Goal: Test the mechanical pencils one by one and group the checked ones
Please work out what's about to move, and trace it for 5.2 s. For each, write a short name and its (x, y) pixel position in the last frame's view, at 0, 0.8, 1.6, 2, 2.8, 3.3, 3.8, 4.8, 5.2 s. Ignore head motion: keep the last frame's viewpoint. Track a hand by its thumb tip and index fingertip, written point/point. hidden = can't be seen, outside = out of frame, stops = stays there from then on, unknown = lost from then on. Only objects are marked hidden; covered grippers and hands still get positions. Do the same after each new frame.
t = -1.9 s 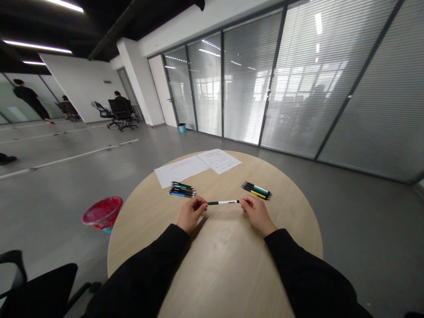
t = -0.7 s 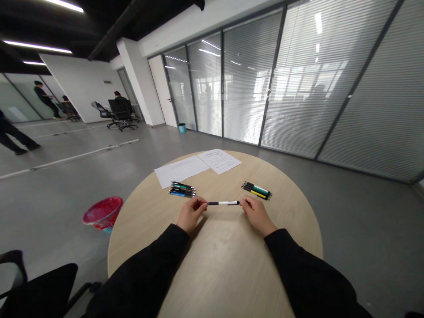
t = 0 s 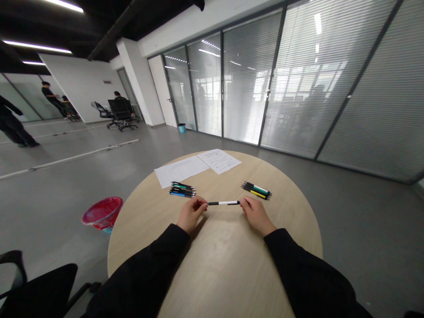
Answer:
white mechanical pencil with black grip: (223, 203) (224, 203) (224, 204) (224, 204) (223, 204) (217, 208) (216, 212) stops
left hand: (208, 205)/(206, 207) (208, 205)/(206, 206) (209, 205)/(207, 207) (209, 205)/(207, 207) (209, 205)/(207, 206) (210, 201)/(209, 202) (216, 203)/(214, 204) (218, 205)/(215, 206) (217, 206)/(215, 208)
right hand: (241, 200)/(242, 209) (241, 199)/(243, 211) (242, 200)/(244, 211) (242, 200)/(243, 211) (238, 206)/(235, 205) (227, 223)/(226, 223) (220, 233)/(214, 231) stops

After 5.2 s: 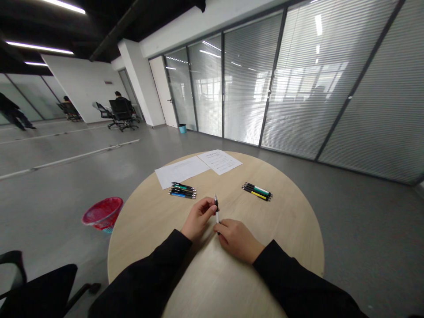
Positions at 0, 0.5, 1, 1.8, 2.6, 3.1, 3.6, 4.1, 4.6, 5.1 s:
white mechanical pencil with black grip: (217, 215) (217, 214) (214, 209) (218, 207) (253, 197) stops
left hand: (218, 207)/(216, 209) (217, 207)/(215, 208) (211, 202)/(207, 205) (211, 205)/(211, 201) (214, 220)/(216, 220) (215, 221)/(217, 219) (215, 221)/(217, 219) (215, 221)/(217, 219) (215, 219)/(216, 219) (193, 200)/(196, 197)
right hand: (221, 234)/(217, 235) (221, 234)/(216, 234) (226, 230)/(217, 225) (230, 218)/(231, 217) (266, 203)/(266, 205) (266, 202)/(266, 203) (267, 201)/(267, 203) (267, 203)/(267, 202) (264, 201)/(265, 202) (253, 206)/(252, 209)

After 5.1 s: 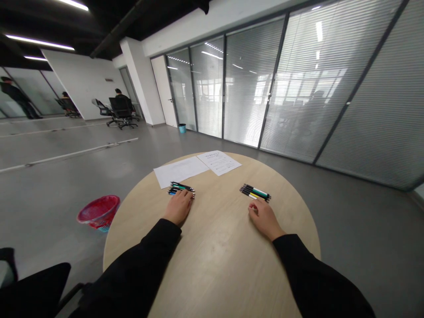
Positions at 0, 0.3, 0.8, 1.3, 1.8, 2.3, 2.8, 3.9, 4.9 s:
blue mechanical pencil with black grip: (180, 195) (180, 195) (191, 196) (205, 197) (223, 199) (222, 200) (222, 202) stops
left hand: (191, 200)/(194, 198) (191, 199)/(192, 199) (191, 202)/(191, 204) (208, 205)/(208, 206) (207, 199)/(204, 201) (207, 202)/(205, 203) stops
right hand: (251, 208)/(250, 210) (251, 208)/(250, 211) (250, 209)/(249, 212) (246, 211)/(245, 214) (237, 201)/(235, 200) (240, 199)/(238, 198) (240, 203)/(239, 202) stops

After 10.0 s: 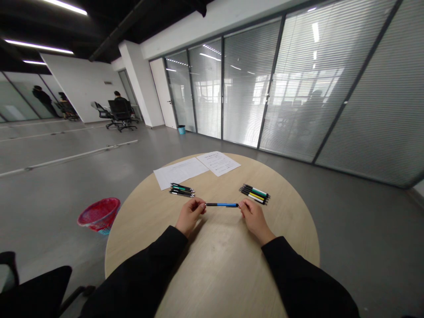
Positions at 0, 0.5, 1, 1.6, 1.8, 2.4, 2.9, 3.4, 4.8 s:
right hand: (240, 203)/(241, 212) (241, 203)/(242, 212) (240, 202)/(237, 205) (239, 203)/(238, 203) (239, 204)/(238, 203) (240, 203)/(238, 204) (240, 203)/(238, 205) (240, 203)/(239, 206) (240, 203)/(240, 211)

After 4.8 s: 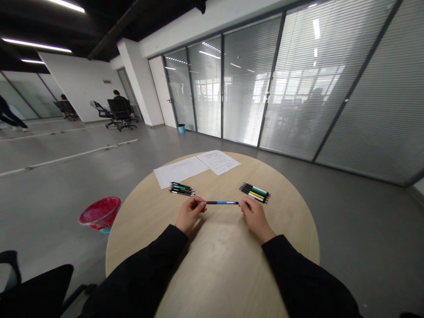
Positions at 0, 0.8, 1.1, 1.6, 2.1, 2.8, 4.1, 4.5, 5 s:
left hand: (207, 203)/(204, 204) (207, 203)/(204, 205) (207, 203)/(204, 205) (208, 204)/(205, 203) (208, 203)/(205, 204) (208, 203)/(205, 206) (210, 206)/(207, 206) (209, 206)/(207, 210) (209, 205)/(205, 216)
right hand: (240, 202)/(240, 209) (241, 202)/(241, 209) (241, 201)/(240, 209) (240, 201)/(239, 209) (240, 202)/(239, 209) (238, 204)/(235, 201) (236, 205)/(234, 203) stops

